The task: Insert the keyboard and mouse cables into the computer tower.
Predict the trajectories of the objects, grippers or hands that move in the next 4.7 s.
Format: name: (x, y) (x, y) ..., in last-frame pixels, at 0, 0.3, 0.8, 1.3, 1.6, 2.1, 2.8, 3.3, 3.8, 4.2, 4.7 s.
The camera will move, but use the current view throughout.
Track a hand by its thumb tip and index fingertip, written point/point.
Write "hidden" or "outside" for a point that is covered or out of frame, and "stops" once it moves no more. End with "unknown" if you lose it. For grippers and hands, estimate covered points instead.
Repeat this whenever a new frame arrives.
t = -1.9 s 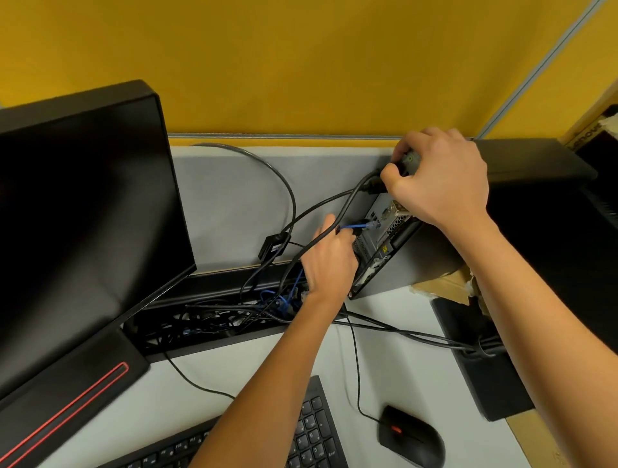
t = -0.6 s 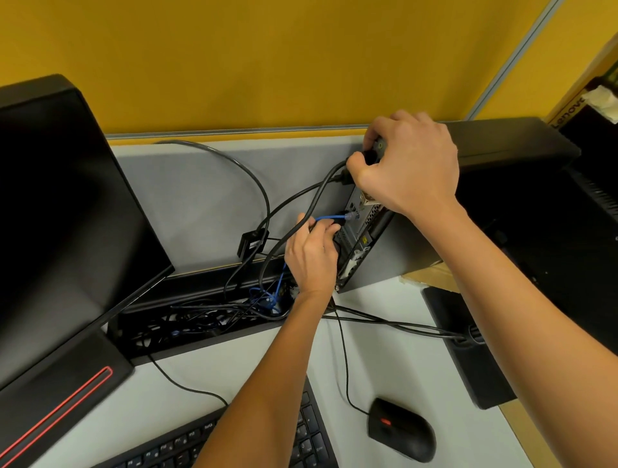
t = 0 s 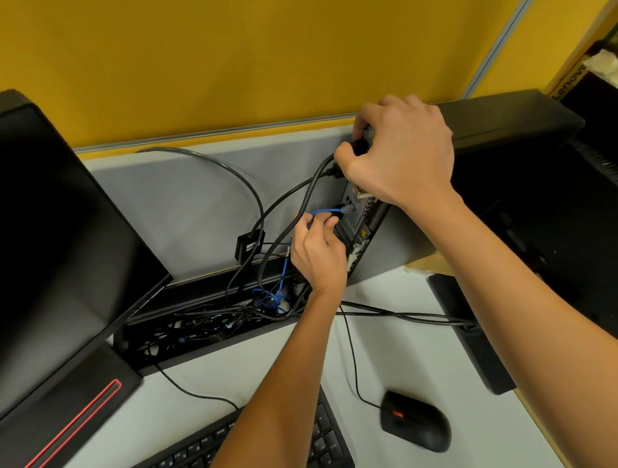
thin black USB cable: (328, 224) (331, 226) (330, 231) (337, 226) (326, 198) (332, 203) (336, 199) (324, 204) (326, 219) (331, 215) (334, 216)
left hand: (330, 217)/(330, 217) (333, 224)/(334, 220) (338, 229)/(336, 221) (340, 226)/(336, 220) (321, 201)/(323, 199) (332, 197)/(332, 196) (335, 194)/(336, 193) (317, 205)/(318, 209) (334, 216)/(324, 223) (336, 222)/(331, 228) (327, 219)/(326, 216)

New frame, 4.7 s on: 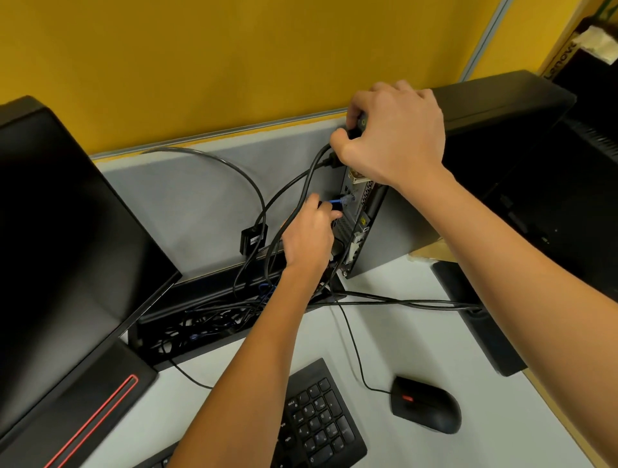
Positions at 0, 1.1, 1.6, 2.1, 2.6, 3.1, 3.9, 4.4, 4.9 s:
left hand: (327, 211)/(326, 208) (340, 214)/(334, 213) (326, 226)/(328, 219) (317, 216)/(320, 216) (325, 214)/(323, 214) (322, 225)/(327, 218) (323, 227)/(327, 221) (328, 214)/(323, 211) (336, 218)/(322, 219)
right hand: (342, 125)/(351, 125) (342, 125)/(351, 125) (342, 128)/(352, 127) (342, 126)/(351, 126) (344, 121)/(351, 128) (347, 110)/(350, 123) (337, 113)/(351, 130) (341, 117)/(353, 128) (344, 118)/(353, 126)

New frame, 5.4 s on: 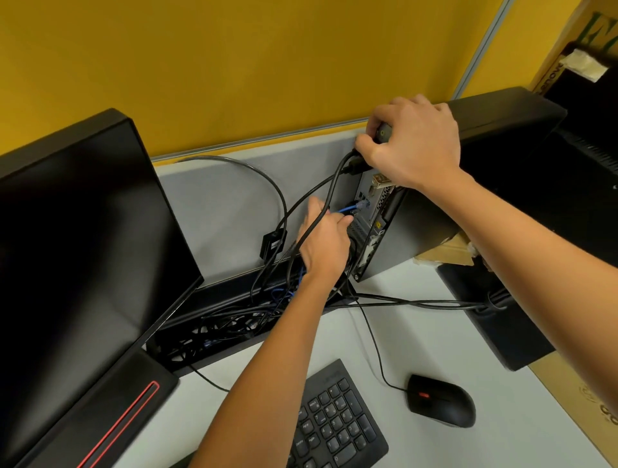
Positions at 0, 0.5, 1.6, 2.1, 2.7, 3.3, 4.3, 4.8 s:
thin black USB cable: (346, 217) (348, 215) (347, 216) (336, 247) (327, 253) (324, 252) (300, 275) (294, 279)
bundle of black cables: (241, 324) (241, 324) (241, 324) (241, 324) (241, 324) (241, 324) (293, 302) (290, 297)
left hand: (346, 215)/(335, 218) (348, 211)/(342, 216) (349, 211)/(347, 214) (316, 254)/(325, 231) (312, 257)/(324, 252) (309, 284)/(318, 246) (296, 280)/(292, 276) (287, 289)/(282, 281)
right hand: (360, 131)/(370, 137) (359, 132)/(369, 136) (362, 132)/(370, 136) (367, 132)/(373, 137) (332, 282)/(328, 251) (314, 265)/(326, 265) (314, 273)/(299, 254) (306, 282)/(298, 261)

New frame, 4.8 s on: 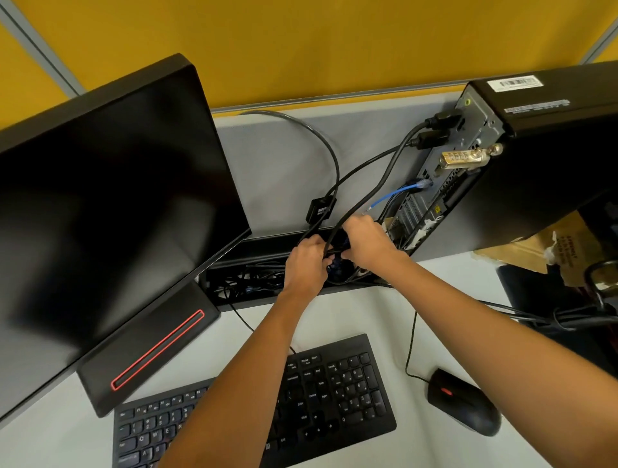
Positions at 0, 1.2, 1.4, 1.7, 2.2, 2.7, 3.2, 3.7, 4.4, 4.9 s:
bundle of black cables: (328, 265) (335, 267) (333, 267) (311, 270) (308, 273) (307, 269) (282, 276) (300, 271) (303, 271) (289, 273)
left hand: (328, 257)/(324, 248) (329, 266)/(332, 256) (333, 269)/(332, 256) (282, 277)/(277, 261) (276, 276)/(279, 274) (286, 269)/(280, 266) (235, 297)/(228, 284) (286, 271)/(283, 267) (294, 268)/(290, 270) (269, 271)/(272, 265)
right hand: (347, 254)/(343, 232) (352, 274)/(351, 267) (348, 263)/(347, 264) (354, 265)/(347, 264) (348, 270)/(343, 264) (351, 269)/(341, 264) (333, 274)/(320, 263) (330, 275)/(321, 264) (325, 264)/(324, 263) (322, 292)/(309, 272)

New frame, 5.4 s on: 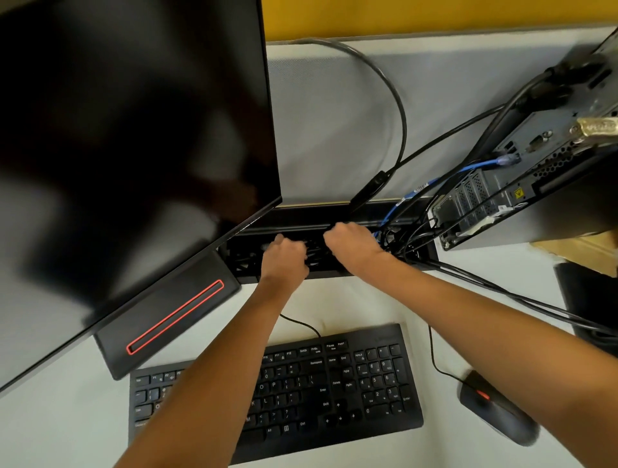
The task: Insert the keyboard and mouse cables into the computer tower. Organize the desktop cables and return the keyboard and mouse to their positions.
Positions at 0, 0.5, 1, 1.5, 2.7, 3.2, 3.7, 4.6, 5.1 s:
bundle of black cables: (319, 253) (315, 250) (314, 248) (323, 248) (366, 239) (357, 246) (358, 243) (307, 251) (307, 251)
left hand: (300, 255)/(297, 250) (304, 250)/(302, 242) (296, 237)/(293, 238) (300, 243)/(306, 242) (371, 238)/(368, 236) (344, 244)/(345, 237) (349, 240)/(348, 239) (290, 253)/(279, 258) (263, 268)/(268, 257)
right hand: (342, 238)/(332, 234) (347, 243)/(337, 240) (345, 262)/(339, 258) (350, 251)/(341, 250) (392, 239)/(383, 235) (402, 241)/(385, 233) (397, 244)/(383, 237) (341, 248)/(331, 244) (365, 278)/(341, 250)

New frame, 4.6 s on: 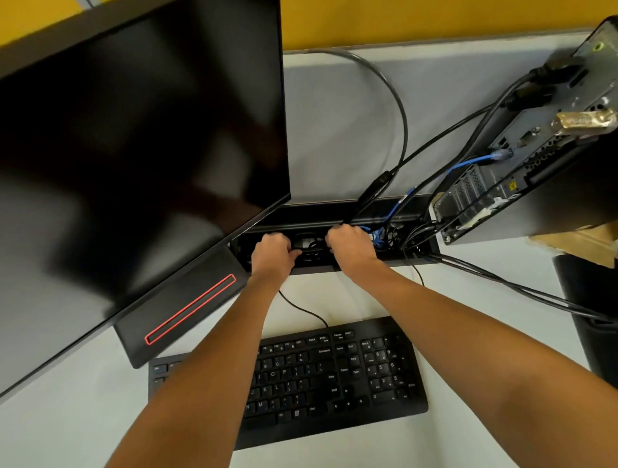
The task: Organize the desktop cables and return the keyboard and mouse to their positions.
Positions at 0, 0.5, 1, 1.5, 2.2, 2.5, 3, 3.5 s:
black keyboard: (287, 386) (287, 386) (286, 382) (298, 380) (302, 379) (302, 381) (301, 376) (301, 376)
black mouse with red wheel: (496, 391) (496, 391) (496, 391) (500, 397) (506, 406) (484, 372) (456, 370) (456, 363)
bundle of black cables: (314, 248) (313, 248) (333, 239) (333, 239) (333, 239) (333, 239) (333, 239) (391, 242)
left hand: (297, 249)/(287, 254) (273, 262)/(277, 253) (173, 366)/(165, 363) (209, 354)/(161, 359) (318, 356)/(291, 312) (384, 395)/(351, 313) (379, 353)/(358, 315) (395, 260)/(393, 245)
right hand: (346, 243)/(337, 240) (369, 270)/(347, 245) (396, 319)/(409, 311) (409, 338)/(423, 341) (491, 386)/(483, 358) (471, 395)/(476, 344) (441, 332)/(454, 320) (440, 259)/(441, 259)

